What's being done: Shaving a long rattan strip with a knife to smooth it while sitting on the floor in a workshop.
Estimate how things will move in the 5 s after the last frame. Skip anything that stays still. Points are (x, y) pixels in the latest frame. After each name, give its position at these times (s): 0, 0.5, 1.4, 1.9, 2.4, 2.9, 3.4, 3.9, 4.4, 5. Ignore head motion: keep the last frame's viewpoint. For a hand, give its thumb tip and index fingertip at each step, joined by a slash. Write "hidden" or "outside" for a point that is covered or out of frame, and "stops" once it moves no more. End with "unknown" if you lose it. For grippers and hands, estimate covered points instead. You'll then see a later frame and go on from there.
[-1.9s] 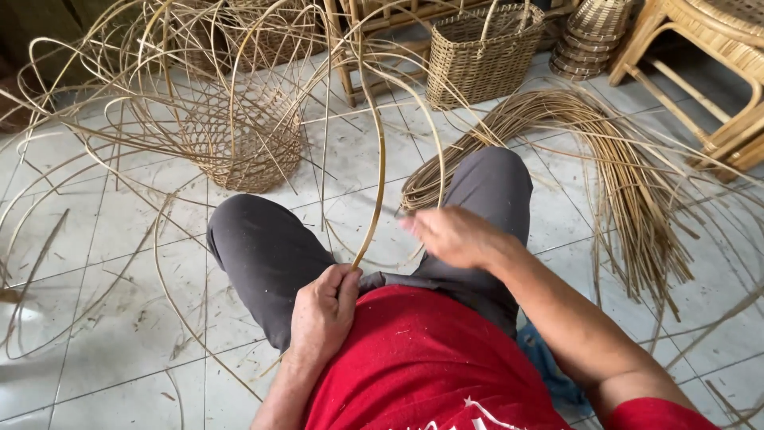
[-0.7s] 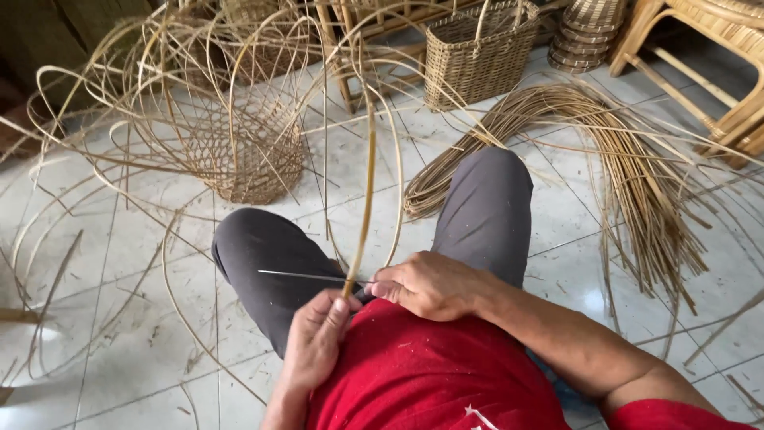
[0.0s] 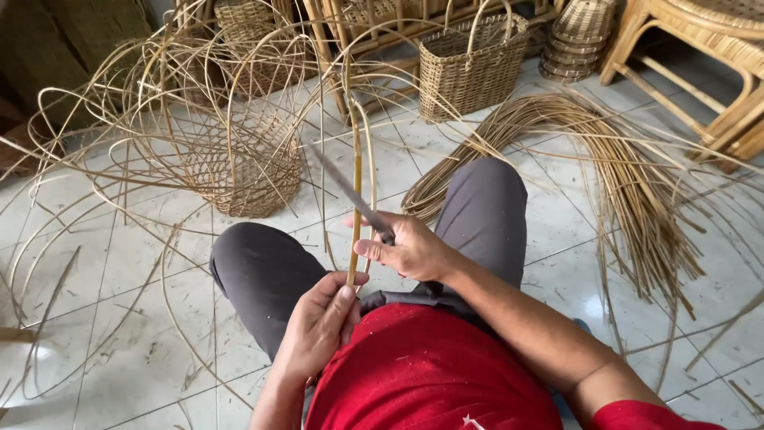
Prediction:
long yellow rattan strip: (357, 167) (362, 112) outside (398, 140) (431, 166) (426, 185) (423, 185) (409, 183) (423, 184) (433, 189)
black-handled knife: (364, 209) (575, 72) (500, 202) (470, 254) (355, 302) (448, 260) (443, 312) (444, 312) hidden hidden
left hand: (347, 290)/(366, 285) (325, 327)/(333, 316) (73, 373)/(129, 392) (331, 275)/(350, 277) (363, 312)/(381, 314) (361, 316)/(378, 323) (374, 313)/(388, 316) (372, 306)/(386, 309) (380, 309)/(393, 305) (387, 312)/(396, 306)
right hand: (357, 250)/(346, 225) (532, 118)/(530, 88) (405, 129)/(410, 108) (472, 224)/(446, 234) (391, 311)/(353, 284) (430, 239)/(392, 215) (421, 290)/(381, 263) (419, 291)/(393, 267) (451, 251)/(454, 254) (458, 254)/(475, 270)

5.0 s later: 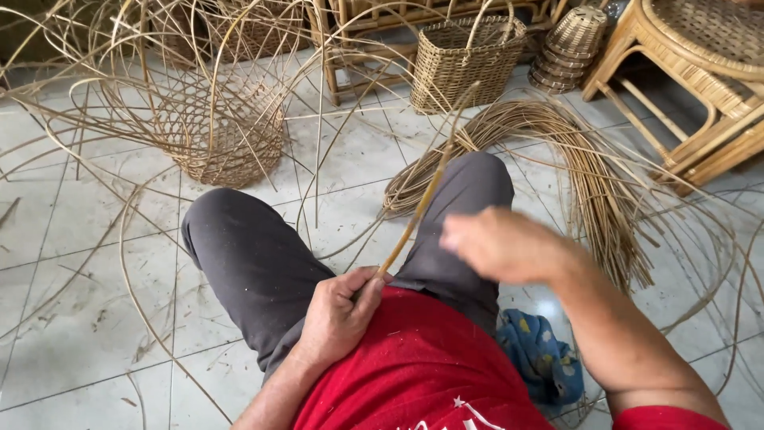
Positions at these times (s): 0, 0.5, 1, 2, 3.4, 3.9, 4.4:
long yellow rattan strip: (442, 165) (424, 167) (400, 152) (453, 165) (382, 149) (389, 159) (420, 169)
black-handled knife: hidden hidden (384, 259) (447, 186) (375, 189) (364, 236) (355, 278)
left hand: (380, 285)/(389, 280) (367, 280)/(382, 285) (360, 281)/(374, 287) (376, 292)/(388, 289) (338, 279)/(357, 266) (342, 295)/(363, 287) (350, 306)/(358, 293)
right hand: (456, 235)/(471, 252) (430, 235)/(440, 245) (412, 267)/(416, 274) (453, 207)/(452, 218) (372, 212)/(351, 210) (397, 226)/(381, 244) (393, 268)/(398, 278)

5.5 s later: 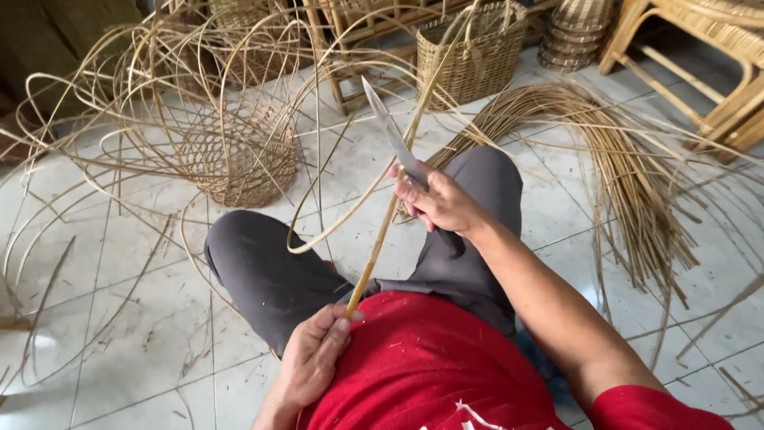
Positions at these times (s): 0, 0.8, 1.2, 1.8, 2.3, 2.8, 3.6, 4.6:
long yellow rattan strip: (402, 161) (387, 164) (396, 169) (381, 165) (377, 187) (387, 180) (387, 182) (390, 177)
black-handled knife: (409, 162) (357, 280) (384, 290) hidden hidden hidden (385, 250) (371, 276)
left hand: (345, 322)/(364, 322) (347, 291)/(367, 288) (352, 294)/(369, 289) (357, 289)/(359, 284) (359, 295)/(368, 290) (358, 292)/(370, 286) (357, 293)/(371, 293) (350, 298)/(366, 298)
right hand: (402, 183)/(384, 177) (386, 277)/(399, 292) (396, 274)/(401, 281) (401, 245)/(424, 257) (417, 219)/(428, 239) (399, 257)/(408, 272) (409, 258)/(418, 273) (392, 270)/(398, 289)

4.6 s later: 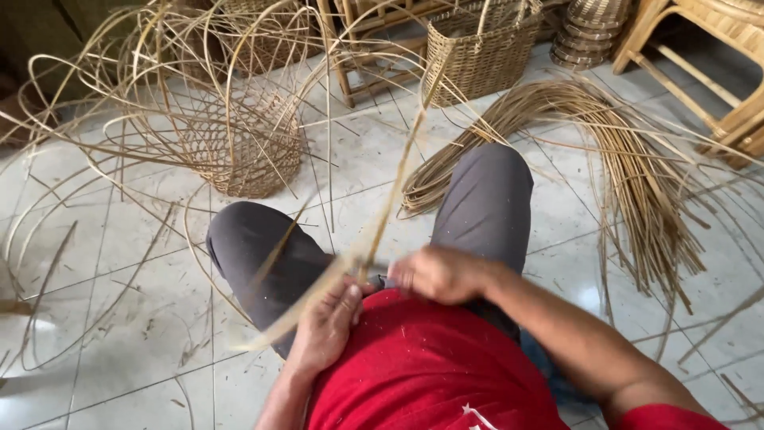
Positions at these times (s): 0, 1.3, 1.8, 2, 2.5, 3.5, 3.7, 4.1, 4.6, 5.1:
long yellow rattan strip: (401, 167) (381, 177) (373, 172) (363, 177) (351, 171) (397, 180) (396, 202) (405, 196) (396, 210) (405, 196)
black-handled knife: (376, 268) (349, 257) (372, 211) (334, 278) (370, 223) (404, 190) (351, 274) (355, 269) (418, 206) (437, 171)
left hand: (353, 289)/(370, 289) (329, 300)/(342, 290) (327, 290)/(340, 283) (333, 293)/(342, 280) (327, 298)/(340, 273) (334, 299)/(349, 287) (340, 303)/(351, 291) (342, 304)/(347, 291) (337, 304)/(346, 296) (294, 334)/(308, 330)
right hand: (398, 262)/(402, 282) (392, 273)/(353, 250) (402, 241)/(387, 221) (385, 281)/(355, 274) (392, 255)/(381, 255) (421, 226)/(394, 189) (398, 274)/(366, 264) (406, 275)/(368, 256) (430, 230)/(402, 199) (425, 187)/(434, 137)

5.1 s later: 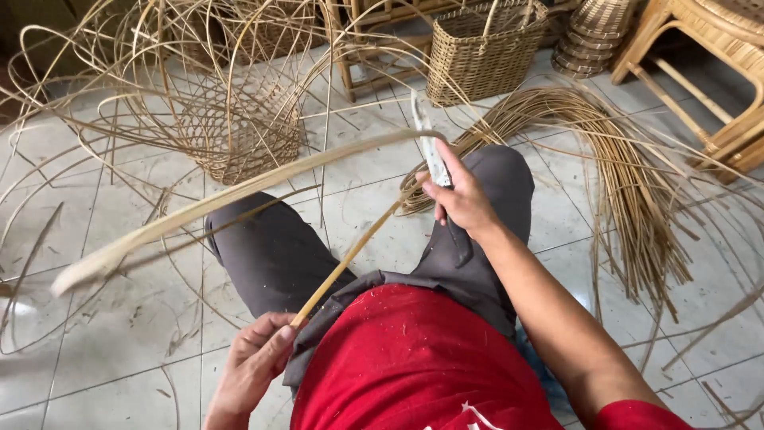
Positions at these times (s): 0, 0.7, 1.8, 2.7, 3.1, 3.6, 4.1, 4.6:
long yellow rattan strip: (406, 195) (407, 170) (508, 147) outside (442, 43) (406, 123) (424, 130) (431, 142)
black-handled knife: (438, 171) (417, 153) (529, 141) hidden hidden (552, 192) (451, 240) (435, 186)
left hand: (291, 332)/(305, 328) (342, 272)/(357, 262) (310, 285)/(333, 285) (136, 231)/(171, 218) (230, 254)/(258, 245) (337, 262)/(347, 254) (359, 266)/(364, 248) (362, 287)/(367, 272)
right hand: (426, 186)/(435, 137) (407, 183)/(408, 127) (544, 147)/(504, 103) outside outside (569, 156)/(536, 162) (457, 227)/(427, 212) (431, 189)/(421, 205)

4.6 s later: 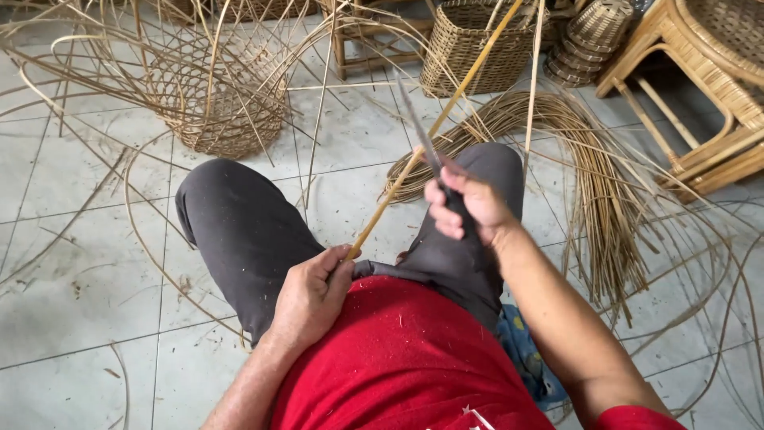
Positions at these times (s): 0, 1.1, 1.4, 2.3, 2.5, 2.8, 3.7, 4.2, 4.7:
long yellow rattan strip: (438, 123) (451, 138) (447, 139) (452, 142) (451, 131) (446, 134) (443, 152) (442, 147) (433, 140)
black-handled knife: (438, 170) (415, 194) (378, 259) (442, 211) (427, 185) (423, 179) (410, 222) (414, 191) (376, 249)
left hand: (350, 267)/(355, 252) (363, 262)/(385, 266) (369, 262)/(377, 264) (365, 263)/(372, 266) (364, 268)/(376, 276) (349, 258)/(354, 219) (330, 137)/(342, 143) (355, 259)/(375, 260) (364, 252)/(380, 257)
right hand: (433, 173)/(420, 188) (430, 203)/(408, 192) (417, 253)/(397, 259) (448, 187)/(432, 217) (442, 176)/(419, 186) (439, 180)/(406, 171) (389, 227)/(391, 199) (397, 216)/(397, 181) (414, 253)/(403, 261)

